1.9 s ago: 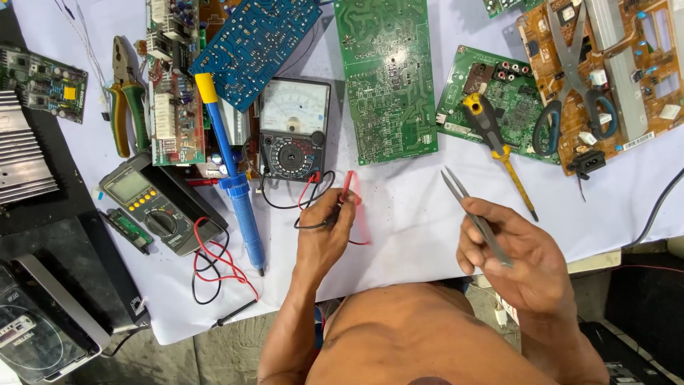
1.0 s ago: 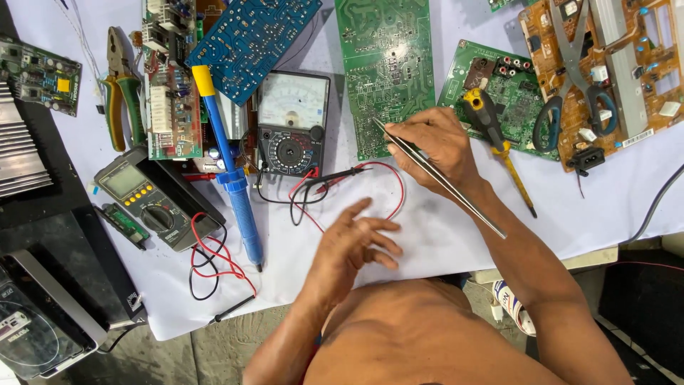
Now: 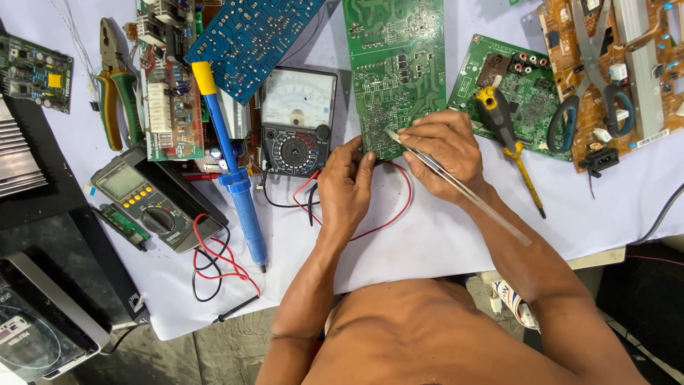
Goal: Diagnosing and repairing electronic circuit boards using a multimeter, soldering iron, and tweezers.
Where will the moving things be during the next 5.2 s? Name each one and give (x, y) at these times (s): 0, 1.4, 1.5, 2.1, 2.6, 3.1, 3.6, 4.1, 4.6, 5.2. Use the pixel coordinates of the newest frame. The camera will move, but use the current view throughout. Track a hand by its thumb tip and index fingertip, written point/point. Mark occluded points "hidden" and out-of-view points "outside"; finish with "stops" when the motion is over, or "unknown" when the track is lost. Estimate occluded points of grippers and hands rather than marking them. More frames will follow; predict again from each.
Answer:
long metal tweezers: (457, 187) (432, 178) (431, 177) (442, 174) (436, 172) (427, 178) (459, 183) (451, 193) (447, 189) (445, 182)
right hand: (403, 153)/(400, 141) (388, 147)/(383, 138) (387, 145)/(381, 135) (392, 143)/(386, 133) (389, 144)/(383, 131) (383, 144)/(375, 134) (402, 151)/(395, 145) (391, 163)/(385, 161) (389, 166)/(384, 160) (395, 155)/(389, 153)

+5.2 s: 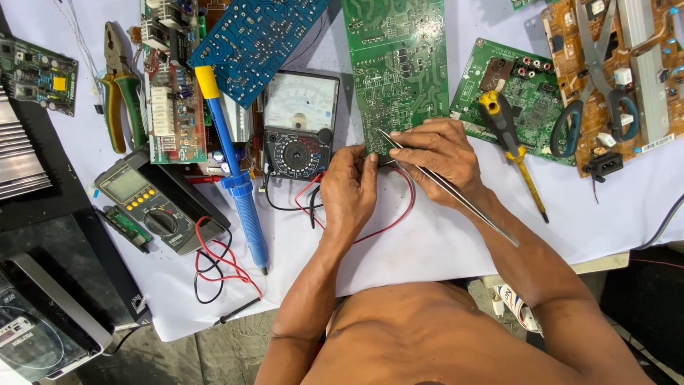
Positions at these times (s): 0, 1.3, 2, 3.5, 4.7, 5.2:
long metal tweezers: (448, 187) (451, 183) (450, 185) (440, 176) stops
right hand: (397, 160)/(392, 157) (402, 154)/(397, 149) (397, 160)/(392, 151) (401, 140)/(393, 131) stops

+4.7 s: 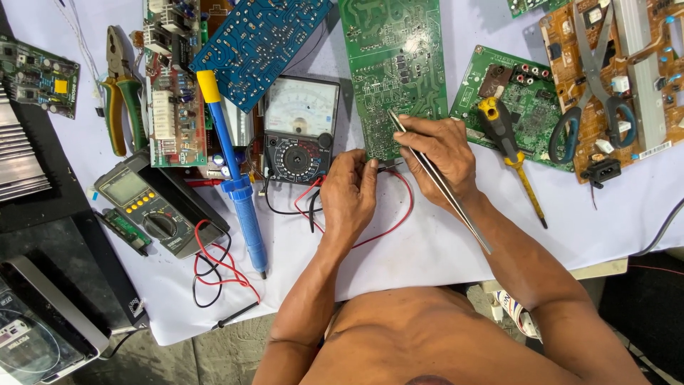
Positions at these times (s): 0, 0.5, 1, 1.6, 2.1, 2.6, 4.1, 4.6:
long metal tweezers: (441, 182) (444, 181) (451, 180) (445, 180) (445, 177) (444, 180) (450, 202) (443, 197)
left hand: (372, 160)/(366, 158) (375, 166)/(367, 166) (374, 167)/(368, 165) (374, 166)/(368, 163) (371, 163)/(367, 161) (371, 163)/(367, 160) (272, 208)/(266, 196) (320, 5)/outside
right hand: (400, 148)/(395, 137) (401, 148)/(395, 135) (402, 148)/(397, 138) (408, 143)/(401, 133) (402, 148)/(394, 135) (402, 148)/(394, 138) (400, 169)/(396, 160) (401, 166)/(395, 155)

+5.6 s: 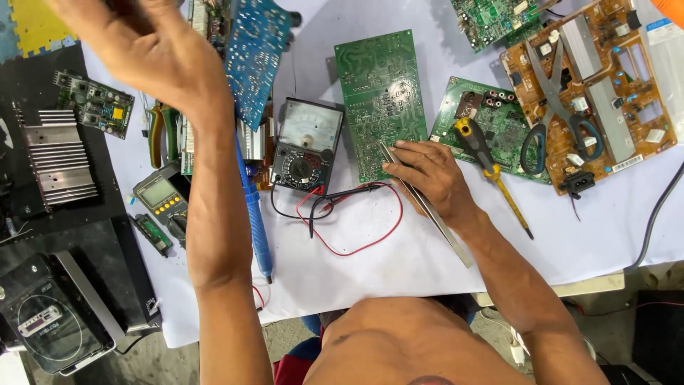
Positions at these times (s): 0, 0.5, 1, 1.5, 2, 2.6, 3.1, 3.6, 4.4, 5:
long metal tweezers: (426, 204) (421, 163) (506, 209) (490, 261) (402, 243) (418, 222) (444, 176) stops
blue circuit board: (254, 59) (268, 58) (279, 58) stops
blue spool of solder wire: (343, 38) (351, 54) (215, 3) (327, 79) (323, 89) stops
orange soldering iron: hidden hidden hidden hidden hidden hidden hidden hidden (435, 190) (462, 187)
left hand: outside (257, 74)/(243, 59) outside (321, 71)/(324, 48) (315, 220)/(315, 217) (333, 200)/(333, 199) (321, 181)/(324, 178) (361, 178)/(361, 183) (399, 214)/(401, 214) (381, 159)/(378, 160)
right hand: (391, 175)/(384, 167) (358, 123)/(340, 97) (447, 185)/(434, 180) (438, 214)/(430, 214) (352, 213)/(349, 214) (385, 199)/(388, 201) (500, 159)/(490, 156) outside/(664, 50) (422, 202)/(428, 191) (453, 189)/(461, 175)

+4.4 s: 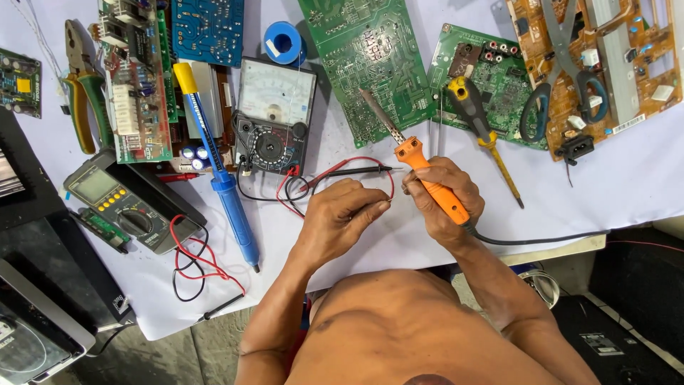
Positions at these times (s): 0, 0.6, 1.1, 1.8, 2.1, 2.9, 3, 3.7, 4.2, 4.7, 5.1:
orange soldering iron: (425, 171) (455, 165) (469, 174) (455, 177) (445, 172) (444, 165) (443, 165) (442, 162) (437, 156) (430, 153) (434, 150)
left hand: (385, 202)/(389, 202) (362, 135)/(359, 136) (371, 133)/(366, 135) (364, 128)/(361, 131) (361, 126)/(355, 131) (361, 118)/(356, 125) (361, 118)/(356, 125) (361, 113)/(356, 122) (359, 109)/(353, 119) (360, 105)/(352, 118) (361, 102)/(354, 112)
right hand: (410, 184)/(418, 173) (446, 167)/(454, 151) (455, 167)/(467, 163) (439, 172)/(453, 166) (428, 167)/(443, 160) (425, 163)/(439, 154) (425, 162)/(440, 153) (424, 164)/(439, 152) (418, 160)/(435, 147) (409, 159)/(424, 145) (416, 153)/(431, 138)

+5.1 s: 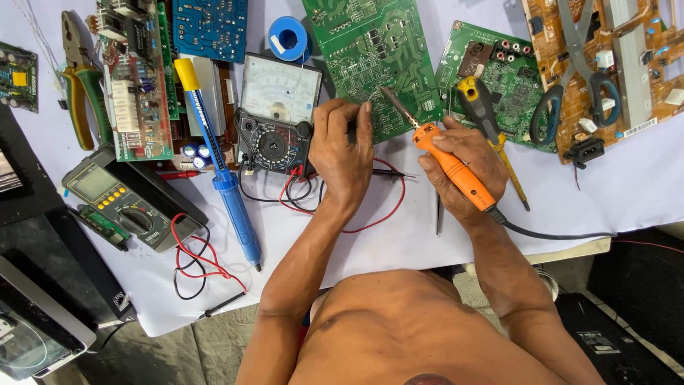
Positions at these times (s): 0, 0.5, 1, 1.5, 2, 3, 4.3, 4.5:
orange soldering iron: (441, 154) (448, 151) (448, 147) (452, 140) (452, 142) (426, 155) hidden hidden
left hand: (367, 102)/(360, 112) (371, 94)/(365, 104) (373, 91)/(368, 100) (372, 85)/(366, 97) (370, 86)/(364, 97) (345, 107)/(343, 117) (268, 222)/(240, 201) (340, 226)/(325, 203)
right hand: (422, 157)/(439, 142) (429, 151)/(445, 137) (429, 149)/(446, 134) (431, 143)/(448, 127) (431, 145)/(447, 129) (406, 159)/(418, 142) unknown

